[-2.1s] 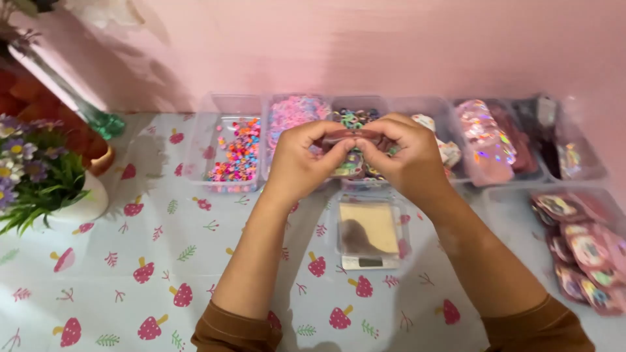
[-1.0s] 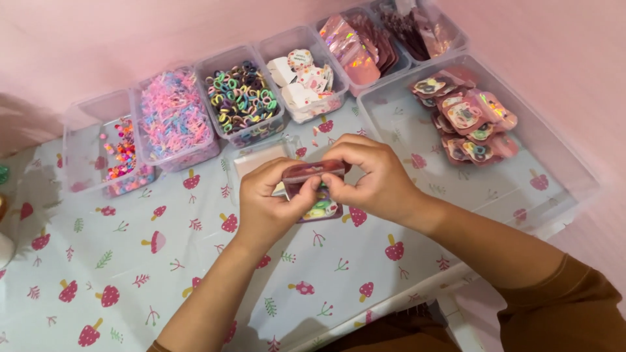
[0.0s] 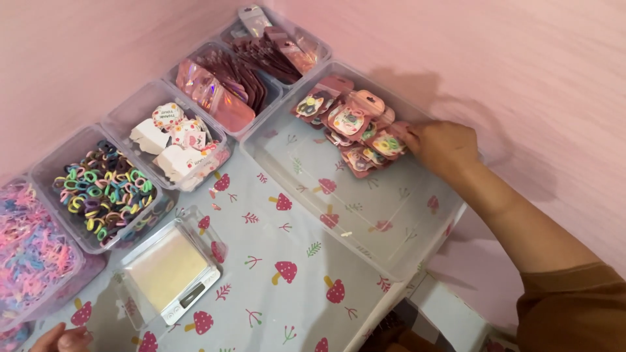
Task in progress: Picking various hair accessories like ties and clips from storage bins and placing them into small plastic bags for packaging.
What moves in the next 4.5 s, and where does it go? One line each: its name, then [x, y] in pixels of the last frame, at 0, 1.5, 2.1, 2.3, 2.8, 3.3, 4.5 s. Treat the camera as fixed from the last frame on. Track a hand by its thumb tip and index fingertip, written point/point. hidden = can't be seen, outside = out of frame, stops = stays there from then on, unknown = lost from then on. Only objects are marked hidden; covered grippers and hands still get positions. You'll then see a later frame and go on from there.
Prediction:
pink holographic zip pouch: hidden [279, 48] [222, 71] [152, 113] [0, 240] [18, 294] [44, 262]
left hand: [65, 332]/[83, 323] [81, 320]/[86, 315] [63, 338]/[67, 326] [39, 338]/[50, 328] outside [3, 287]/[6, 279] [51, 273]/[48, 273]
right hand: [395, 130]/[408, 139] [286, 69]/[290, 68] [230, 61]/[226, 61] [161, 105]/[155, 99] [18, 266]/outside [24, 256]/outside [64, 266]/[60, 248]

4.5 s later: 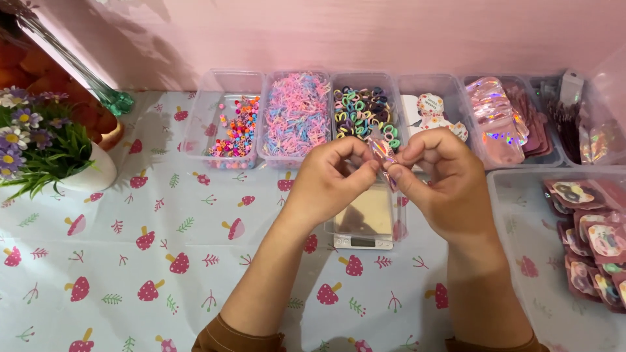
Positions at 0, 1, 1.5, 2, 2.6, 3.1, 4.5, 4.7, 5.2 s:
pink holographic zip pouch: [383, 156] [380, 161] [388, 158] [393, 170] [376, 157] [365, 124] [365, 118] [360, 116] [367, 125]
white thank-you card: hidden hidden hidden hidden hidden hidden [392, 94] [382, 101] [378, 118]
left hand: [378, 165]/[373, 163] [371, 173]/[356, 186] [395, 183]/[387, 189] [406, 178]/[401, 143] [378, 158]/[377, 138] [378, 145]/[363, 105] [380, 137]/[365, 92] [381, 136]/[360, 89] [379, 144]/[373, 97]
right hand: [390, 168]/[407, 158] [407, 164]/[386, 165] [399, 166]/[385, 160] [396, 174]/[381, 172] [447, 143]/[435, 129] [449, 90]/[450, 84] [408, 100]/[397, 92] [399, 108]/[383, 101] [393, 113]/[388, 99]

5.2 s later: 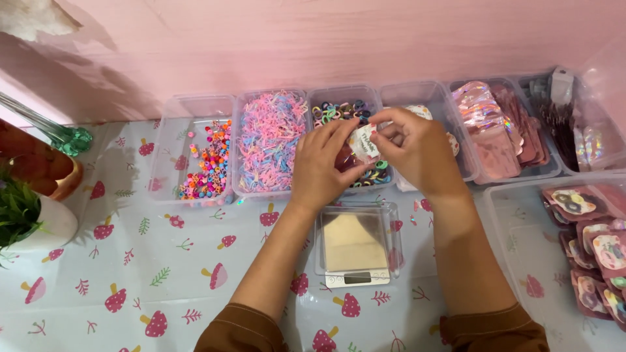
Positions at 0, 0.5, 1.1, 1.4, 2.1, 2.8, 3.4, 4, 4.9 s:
pink holographic zip pouch: [352, 150] [347, 145] [318, 122] [309, 124] [313, 124] [315, 126] [318, 125] [342, 139] [343, 141]
white thank-you card: [364, 143] [346, 145] [310, 137] [300, 138] [302, 140] [304, 141] [307, 141] [331, 151] [332, 155]
purple hair tie: hidden hidden hidden hidden hidden hidden [347, 158] [352, 137] [358, 130]
left hand: [367, 167]/[356, 120] [366, 159]/[350, 113] [346, 137]/[305, 96] [333, 135]/[296, 99] [336, 135]/[300, 100] [337, 137]/[304, 100] [334, 137]/[305, 102] [359, 153]/[338, 111] [361, 155]/[341, 116]
right hand: [380, 137]/[373, 121] [370, 145]/[354, 136] [395, 129]/[381, 115] [377, 133]/[366, 122] [330, 163]/[332, 148] [354, 150]/[355, 145] [349, 157]/[344, 154] [360, 140]/[357, 132] [360, 131]/[353, 129]

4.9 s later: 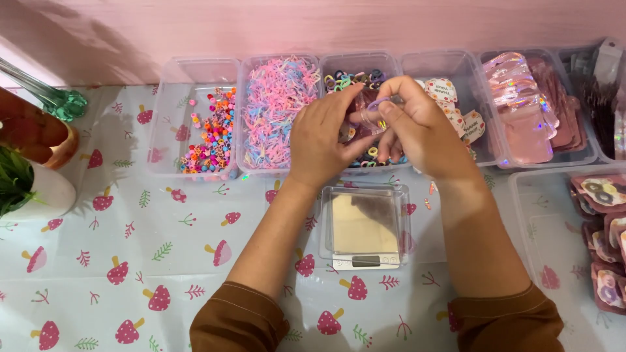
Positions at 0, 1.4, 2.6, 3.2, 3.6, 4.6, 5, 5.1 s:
left hand: [379, 132]/[360, 86] [379, 133]/[363, 88] [375, 124]/[345, 81] [375, 125]/[345, 81] [378, 130]/[354, 85] [371, 121]/[344, 83] stops
right hand: [382, 105]/[374, 102] [388, 110]/[385, 102] [368, 141]/[372, 137] [391, 105]/[383, 96] [388, 104]/[394, 90] [373, 117]/[368, 111] [361, 140]/[369, 137] [361, 144]/[369, 139]

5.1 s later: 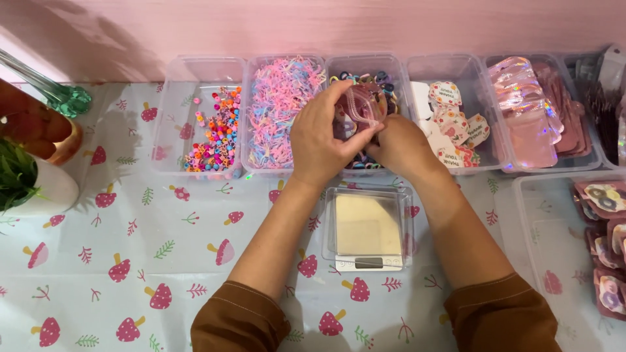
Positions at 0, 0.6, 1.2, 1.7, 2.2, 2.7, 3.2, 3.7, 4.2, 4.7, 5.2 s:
olive hair tie: hidden [408, 84] [372, 125] hidden hidden hidden hidden hidden hidden hidden hidden
light pink hair tie: hidden hidden hidden hidden hidden hidden [400, 93] [365, 121] [365, 127] [361, 124] [357, 121]
left hand: [380, 126]/[350, 83] [387, 135]/[362, 92] [386, 140]/[366, 94] [385, 135]/[359, 87] [382, 127]/[344, 82] [376, 120]/[341, 79] [379, 125]/[351, 77] [381, 136]/[367, 89] [382, 136]/[368, 90] [384, 132]/[362, 87] [384, 131]/[356, 87]
right hand: [365, 145]/[373, 140] [413, 86]/[418, 80] [385, 122]/[372, 118] [408, 115]/[385, 102] [366, 139]/[372, 138] [363, 139]/[372, 143] [407, 93]/[411, 82] [382, 117]/[373, 113] [392, 129]/[371, 115] [385, 128]/[378, 101] [407, 99]/[399, 90]

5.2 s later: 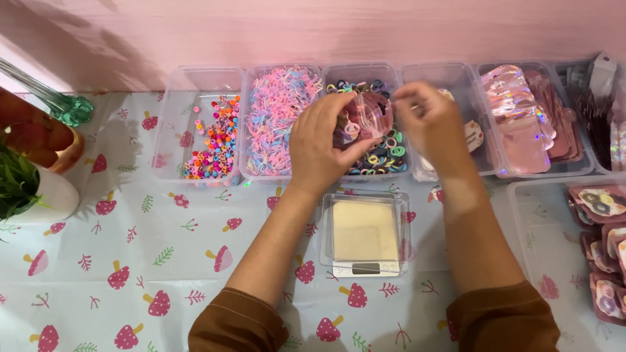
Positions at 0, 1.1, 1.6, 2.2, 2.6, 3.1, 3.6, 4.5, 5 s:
right hand: [402, 106]/[394, 98] [366, 149]/[365, 134] [411, 99]/[420, 97] [407, 100]/[394, 94] [367, 142]/[375, 140] [383, 109]/[387, 107] [373, 141]/[369, 141] [383, 102]/[385, 96] [395, 94]/[391, 86]

